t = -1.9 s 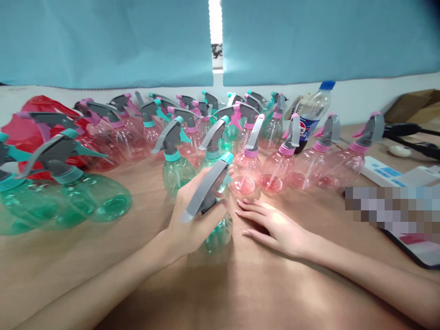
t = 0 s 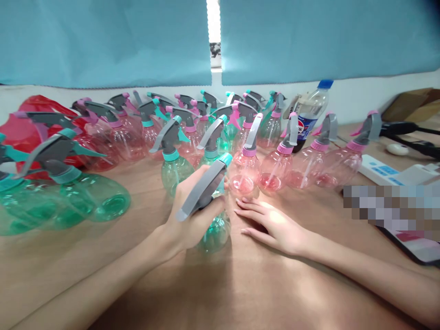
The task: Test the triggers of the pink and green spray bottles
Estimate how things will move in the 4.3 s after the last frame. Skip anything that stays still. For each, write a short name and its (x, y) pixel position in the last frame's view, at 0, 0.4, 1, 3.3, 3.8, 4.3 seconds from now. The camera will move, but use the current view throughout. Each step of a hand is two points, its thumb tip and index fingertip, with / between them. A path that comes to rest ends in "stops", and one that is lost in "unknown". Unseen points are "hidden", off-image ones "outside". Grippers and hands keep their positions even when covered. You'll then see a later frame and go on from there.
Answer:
left hand: (220, 195)/(213, 197) (219, 194)/(222, 187) (218, 197)/(225, 184) unknown

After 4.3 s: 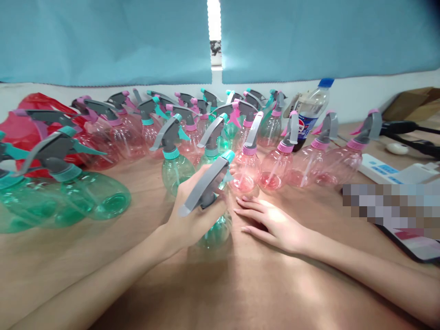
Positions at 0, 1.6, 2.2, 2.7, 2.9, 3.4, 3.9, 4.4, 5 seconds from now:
green spray bottle with grey head: (212, 208) (212, 208) (212, 210) (214, 209) (213, 209) (205, 212) (138, 236) (126, 200) (136, 186)
left hand: (222, 197)/(225, 182) (221, 194)/(220, 198) (226, 196)/(226, 191) (222, 195)/(227, 181) (220, 197)/(226, 184) (216, 197)/(218, 178) (152, 214)/(139, 187) (76, 263)/(77, 228) (101, 257)/(111, 233)
right hand: (246, 231)/(235, 211) (246, 231)/(235, 211) (246, 231)/(235, 211) (246, 231)/(235, 211) (246, 230)/(236, 213) (234, 256)/(228, 218) (130, 269)/(151, 230) (119, 221)/(137, 185) (131, 201)/(146, 169)

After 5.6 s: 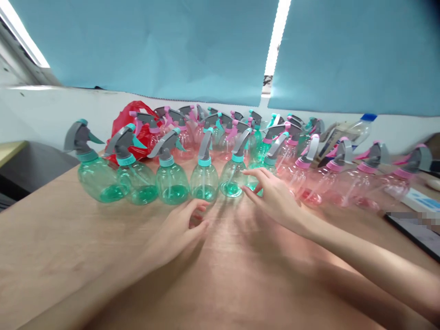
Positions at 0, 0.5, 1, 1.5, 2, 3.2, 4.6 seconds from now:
green spray bottle with grey head: (234, 170) (235, 169) (237, 170) (241, 184) (280, 227) hidden (277, 204)
left hand: (209, 220)/(210, 209) (217, 221)/(220, 214) (222, 221)/(223, 216) (230, 207)/(224, 202) (310, 210)/(294, 186) unknown
right hand: (243, 186)/(241, 176) (230, 176)/(242, 152) (235, 178)/(238, 166) (240, 196)/(241, 173) (281, 263)/(274, 230) (302, 246)/(286, 215) (303, 240)/(286, 218)

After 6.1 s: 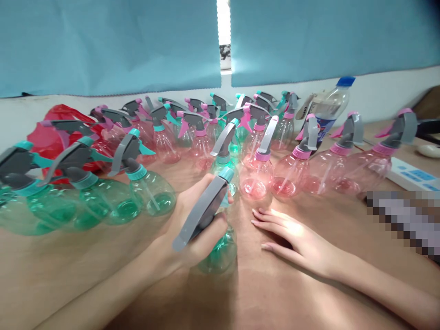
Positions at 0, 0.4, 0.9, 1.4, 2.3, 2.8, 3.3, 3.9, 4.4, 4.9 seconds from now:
left hand: (222, 214)/(226, 207) (221, 216)/(230, 199) (224, 214)/(230, 192) (225, 213)/(229, 192) (225, 213)/(226, 199) (222, 213)/(220, 207) (221, 212)/(211, 214) (223, 211)/(224, 200) stops

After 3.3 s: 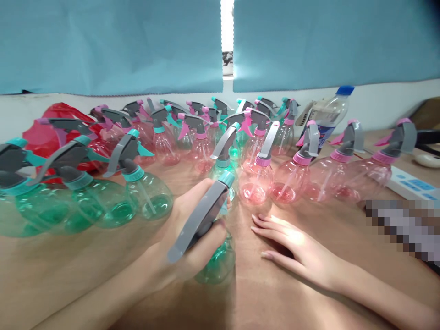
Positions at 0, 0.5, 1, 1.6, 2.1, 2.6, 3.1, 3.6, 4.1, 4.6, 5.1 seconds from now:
left hand: (221, 217)/(210, 220) (223, 216)/(224, 206) (223, 216)/(226, 202) (223, 218)/(226, 204) (222, 218)/(230, 194) (219, 216)/(218, 213) (223, 216)/(227, 198) (222, 214)/(229, 196) (223, 213)/(229, 194) (223, 213)/(230, 193) (224, 214)/(232, 190)

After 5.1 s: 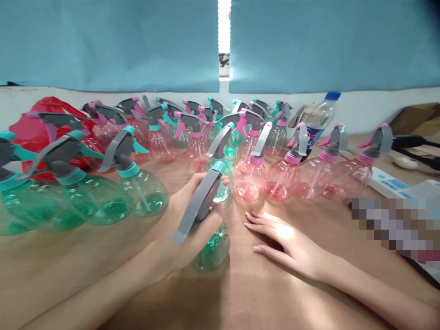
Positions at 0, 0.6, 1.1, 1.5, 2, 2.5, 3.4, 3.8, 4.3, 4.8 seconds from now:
green spray bottle with grey head: (206, 225) (204, 229) (205, 227) (207, 226) (210, 224) (212, 231) (182, 185) (181, 182) stops
green spray bottle with grey head: (218, 158) (218, 158) (218, 158) (218, 158) (218, 158) (218, 158) (218, 158) (218, 158) (218, 158) (213, 173)
left hand: (218, 209)/(225, 186) (213, 213)/(214, 206) (216, 212)/(223, 195) (215, 208)/(221, 194) (219, 206)/(221, 187) (234, 235)/(207, 183) (146, 288)/(157, 264) (154, 268)/(165, 245) (171, 249)/(179, 230) (196, 245)/(201, 237)
right hand: (258, 251)/(245, 226) (259, 253)/(246, 225) (259, 253)/(246, 226) (259, 252)/(246, 225) (258, 252)/(246, 226) (225, 281)/(225, 218) (171, 205)/(190, 173) (171, 199)/(188, 174) (191, 203)/(204, 169) (211, 183)/(227, 156)

